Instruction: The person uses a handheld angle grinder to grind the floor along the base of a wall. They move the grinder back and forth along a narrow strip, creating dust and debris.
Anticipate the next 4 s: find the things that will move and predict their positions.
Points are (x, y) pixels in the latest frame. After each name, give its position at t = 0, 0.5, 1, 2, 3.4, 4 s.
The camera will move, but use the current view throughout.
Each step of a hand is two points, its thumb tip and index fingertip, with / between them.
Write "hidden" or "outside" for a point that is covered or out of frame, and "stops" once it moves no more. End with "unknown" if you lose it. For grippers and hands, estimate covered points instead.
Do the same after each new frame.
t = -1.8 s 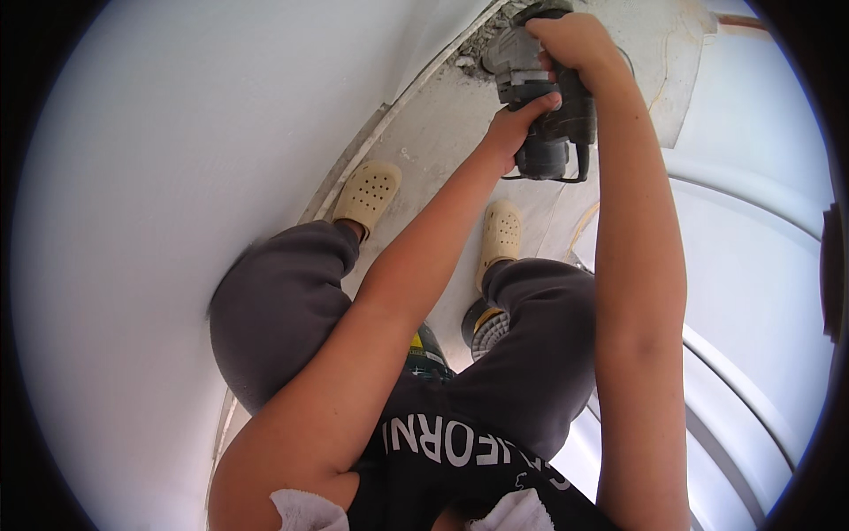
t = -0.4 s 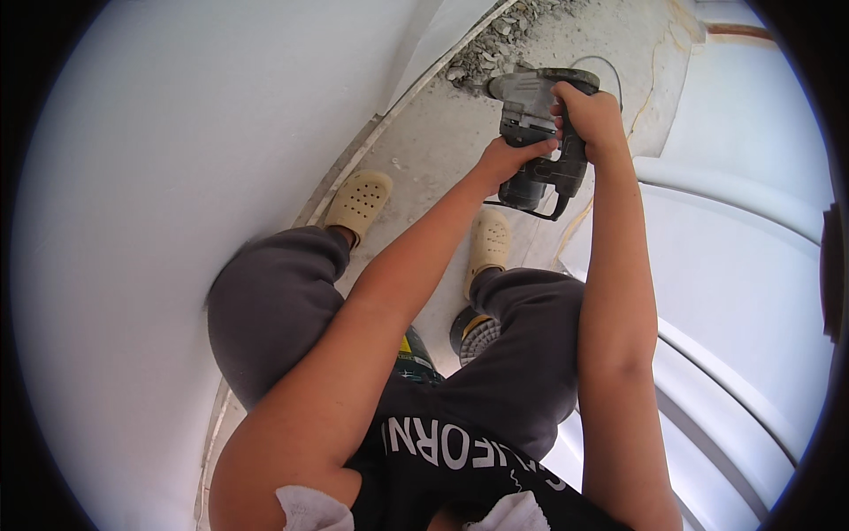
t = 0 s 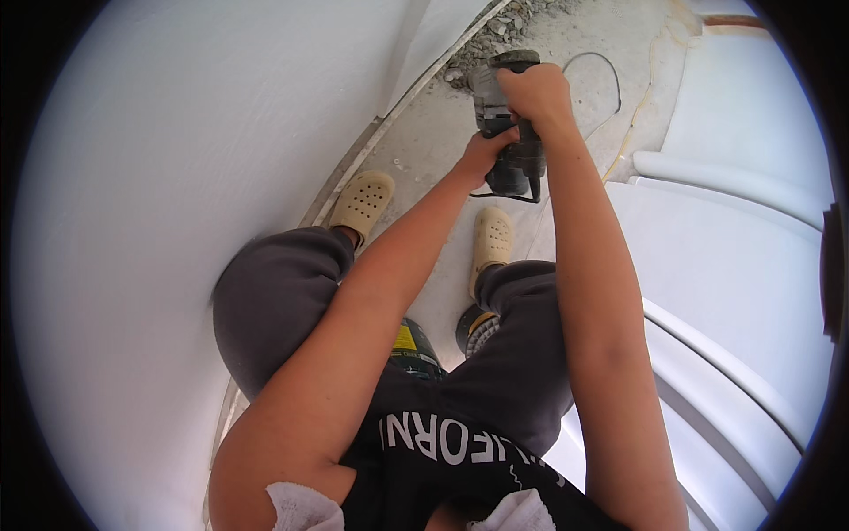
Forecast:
gray and black rotary hammer: (505, 117) (507, 116) (500, 111) (490, 106) (475, 120) (515, 121)
left hand: (515, 128)/(516, 130) (523, 127)/(518, 122) (520, 123)/(511, 117) (511, 118)/(504, 117) (486, 127)/(484, 123) (528, 140)/(516, 129)
right hand: (505, 72)/(514, 102) (516, 67)/(521, 88) (509, 63)/(512, 77) (497, 61)/(505, 77) (483, 77)/(484, 97) (546, 83)/(545, 94)

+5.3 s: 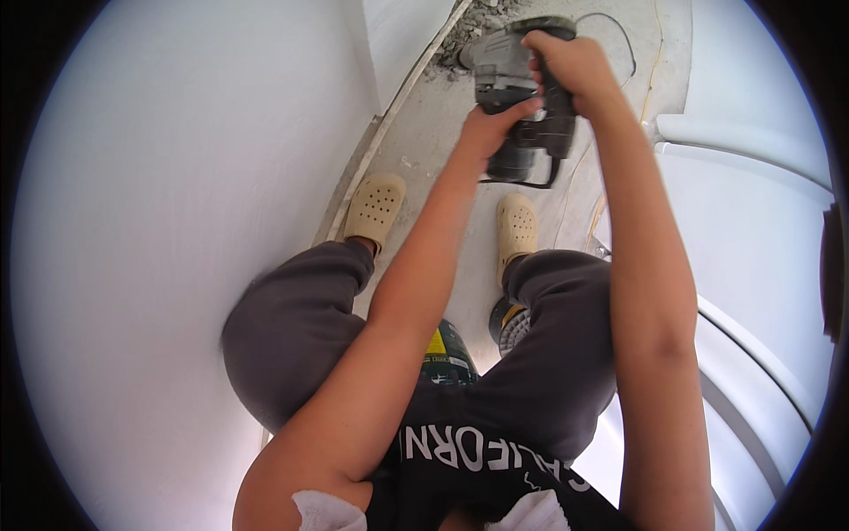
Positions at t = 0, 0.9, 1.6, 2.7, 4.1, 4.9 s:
gray and black rotary hammer: (516, 92) (534, 96) (534, 95) (526, 95) (557, 87) (521, 79)
left hand: (537, 103)/(530, 101) (559, 109)/(543, 111) (548, 105)/(542, 103) (537, 95)/(526, 95) (580, 101)/(553, 96) (545, 82)/(528, 82)
right hand: (526, 43)/(531, 62) (537, 34)/(547, 56) (535, 38)/(540, 59) (518, 35)/(529, 59) (570, 24)/(573, 36) (509, 17)/(523, 43)

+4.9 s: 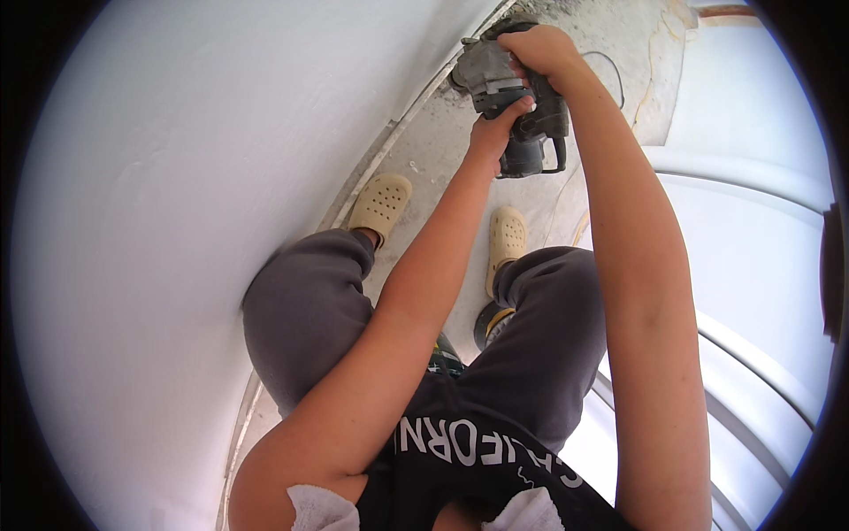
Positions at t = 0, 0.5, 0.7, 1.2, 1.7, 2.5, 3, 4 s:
gray and black rotary hammer: (509, 97) (497, 99) (483, 104) (467, 98) (468, 107) (461, 106) (471, 116) (467, 114)
left hand: (528, 101)/(519, 101) (512, 105)/(507, 106) (490, 113)/(491, 115) (448, 114)/(452, 114) (472, 123)/(464, 118) (457, 116)/(448, 105) (467, 124)/(458, 112) (460, 115)/(453, 106)
right hand: (502, 44)/(513, 66) (484, 55)/(496, 75) (481, 57)/(486, 67) (432, 52)/(428, 56) (418, 68)/(418, 72) (417, 64)/(415, 67) (444, 77)/(441, 79) (434, 78)/(431, 79)

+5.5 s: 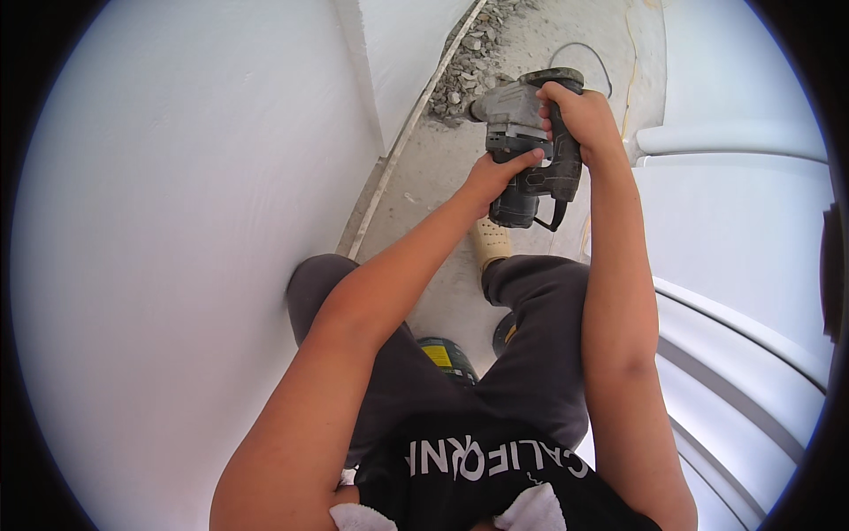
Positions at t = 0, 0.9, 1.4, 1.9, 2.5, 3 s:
gray and black rotary hammer: (525, 143) (522, 127) (516, 113) (526, 121) (489, 150) (534, 150)
left hand: (536, 154)/(530, 154) (541, 139)/(534, 141) (530, 119)/(534, 127) (536, 129)/(536, 133) (503, 160)/(503, 156) (550, 165)/(537, 161)
right hand: (540, 91)/(541, 107) (530, 64)/(535, 85) (506, 45)/(513, 55) (515, 55)/(522, 68) (491, 105)/(495, 126) (546, 99)/(550, 117)

